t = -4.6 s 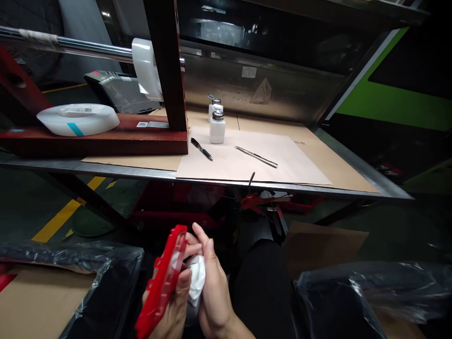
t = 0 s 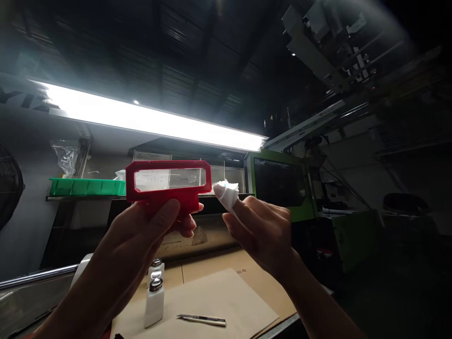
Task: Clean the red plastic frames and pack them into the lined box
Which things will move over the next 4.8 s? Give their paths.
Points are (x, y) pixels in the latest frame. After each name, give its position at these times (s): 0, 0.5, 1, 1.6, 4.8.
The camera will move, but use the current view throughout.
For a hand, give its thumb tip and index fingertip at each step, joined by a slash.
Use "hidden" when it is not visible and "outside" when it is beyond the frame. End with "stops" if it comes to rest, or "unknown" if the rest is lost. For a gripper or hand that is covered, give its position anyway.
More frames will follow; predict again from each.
white wiping cloth: (226, 193) (231, 184) (226, 170) (221, 177) outside
left hand: (179, 202)/(190, 207) (182, 197)/(197, 200) (183, 200)/(195, 206) (179, 200)/(191, 206) unknown
right hand: (227, 214)/(213, 195) (230, 202)/(219, 184) (224, 190)/(219, 172) (217, 193)/(210, 173) outside

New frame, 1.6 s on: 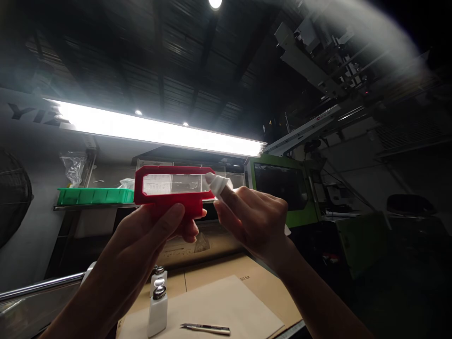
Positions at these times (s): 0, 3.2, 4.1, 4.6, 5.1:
white wiping cloth: (220, 186) outside hidden outside outside
right hand: (217, 200)/(211, 182) outside unknown

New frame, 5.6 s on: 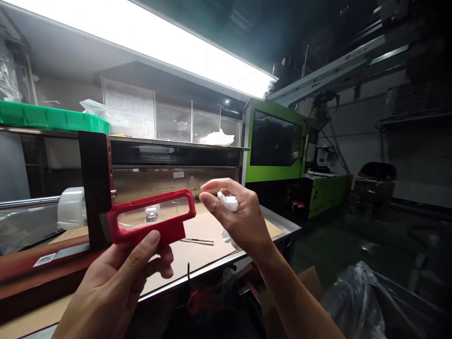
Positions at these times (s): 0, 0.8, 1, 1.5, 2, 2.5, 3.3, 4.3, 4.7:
red plastic frame with clear window: (152, 218) (149, 211) (150, 203) (151, 194) (140, 190) (131, 126) (110, 59) hidden hidden
white wiping cloth: (228, 202) (211, 206) (190, 236) (178, 241) (169, 255) (209, 191) (207, 180) (167, 174) (191, 155)
left hand: (163, 234)/(166, 234) (153, 222)/(165, 225) (157, 211)/(170, 216) (162, 208)/(168, 201) (150, 208)/(159, 200) (137, 151)/(155, 151) (130, 111)/(151, 122) unknown
right hand: (201, 199)/(202, 195) (186, 200)/(187, 201) (177, 219)/(170, 215) (168, 221)/(161, 223) (163, 234)/(142, 221) (198, 115)/(195, 144) (201, 53)/(201, 93) (150, 61)/(177, 94) (187, 81)/(171, 90)

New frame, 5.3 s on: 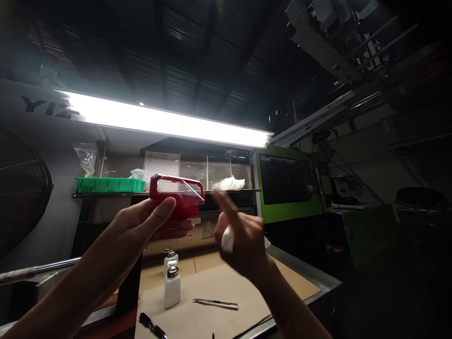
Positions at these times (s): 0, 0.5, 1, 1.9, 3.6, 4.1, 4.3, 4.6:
red plastic frame with clear window: (177, 193) (180, 214) (173, 260) hidden hidden hidden hidden hidden
red plastic frame with clear window: hidden hidden hidden hidden hidden outside outside (329, 338)
white wiping cloth: (228, 239) (208, 248) (220, 296) outside hidden outside outside outside
left hand: (183, 200)/(190, 199) (183, 225)/(186, 215) (163, 278)/(174, 272) unknown
right hand: (220, 225)/(209, 191) (205, 240)/(199, 205) (204, 241)/(197, 248) outside unknown

